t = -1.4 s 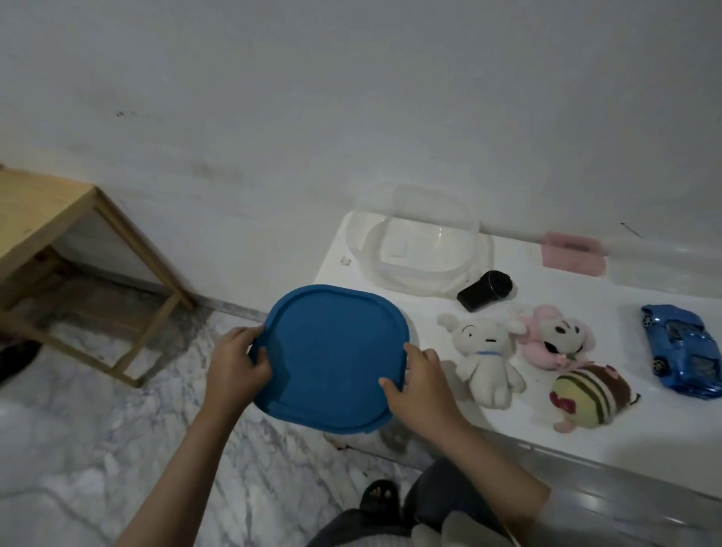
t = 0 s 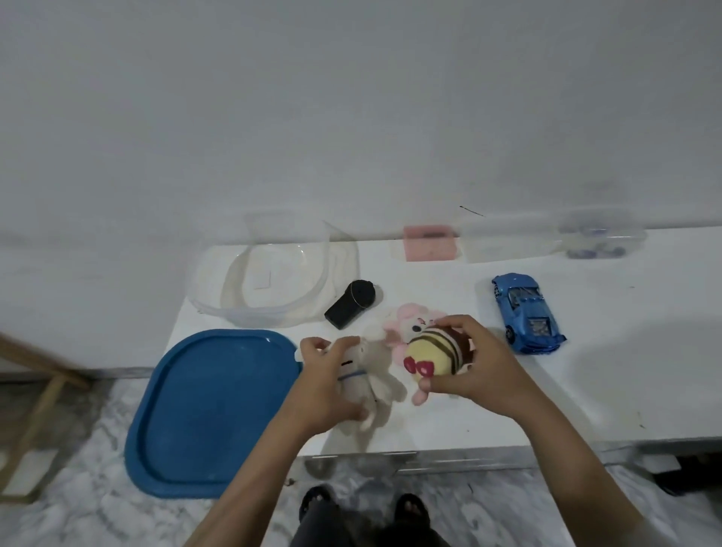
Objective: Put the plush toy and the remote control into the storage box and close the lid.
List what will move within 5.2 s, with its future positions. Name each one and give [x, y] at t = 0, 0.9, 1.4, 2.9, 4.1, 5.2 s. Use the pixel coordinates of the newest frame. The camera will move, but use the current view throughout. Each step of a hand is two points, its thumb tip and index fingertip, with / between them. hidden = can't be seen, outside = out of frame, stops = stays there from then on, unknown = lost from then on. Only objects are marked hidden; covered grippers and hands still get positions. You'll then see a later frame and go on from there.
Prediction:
blue plastic lid: [212, 411] [212, 411] [212, 411] [212, 411] [187, 415] [259, 263]
white dog plush toy: [354, 378] [261, 254] [249, 252] [249, 252] [249, 252] hidden
brown and yellow striped plush toy: [438, 353] [283, 256] [286, 250] [286, 250] [286, 250] hidden
pink plush toy: [411, 327] [411, 327] [411, 327] [266, 286] [247, 302] hidden
small black remote control: [351, 303] [351, 303] [346, 296] [249, 280] [204, 305] hidden
left hand: [369, 413]/[361, 339] [249, 265]/[264, 230] [321, 284]/[327, 263] [235, 293]/[252, 275] [115, 438]/[96, 401] [211, 268]/[203, 254]
right hand: [419, 390]/[431, 329] [283, 285]/[285, 243] [362, 305]/[372, 263] [271, 303]/[277, 275] [223, 448]/[260, 385] [289, 273]/[317, 239]

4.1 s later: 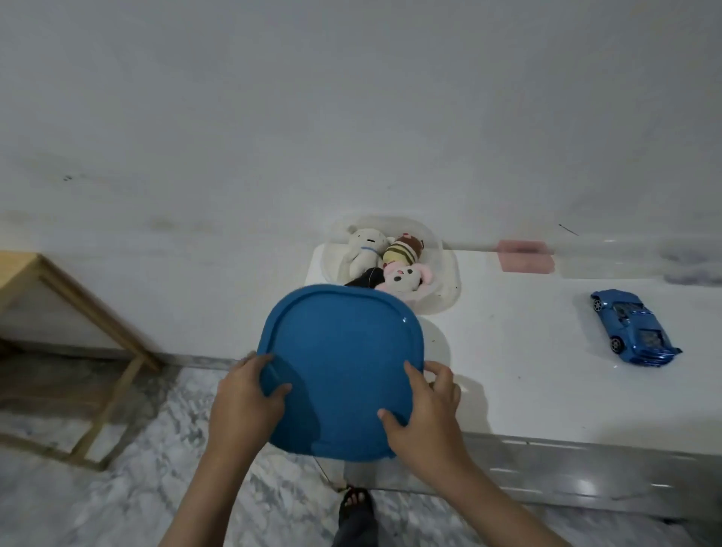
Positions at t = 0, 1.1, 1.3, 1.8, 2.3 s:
blue plastic lid: [341, 372] [383, 261] stops
left hand: [287, 381]/[269, 350] [343, 257]/[332, 245] [344, 255]/[333, 245] [362, 248]/[347, 228] [382, 243]/[373, 223]
right hand: [380, 401]/[406, 353] [410, 267]/[434, 241] [412, 265]/[438, 239] [406, 255]/[425, 225] [397, 245]/[407, 220]

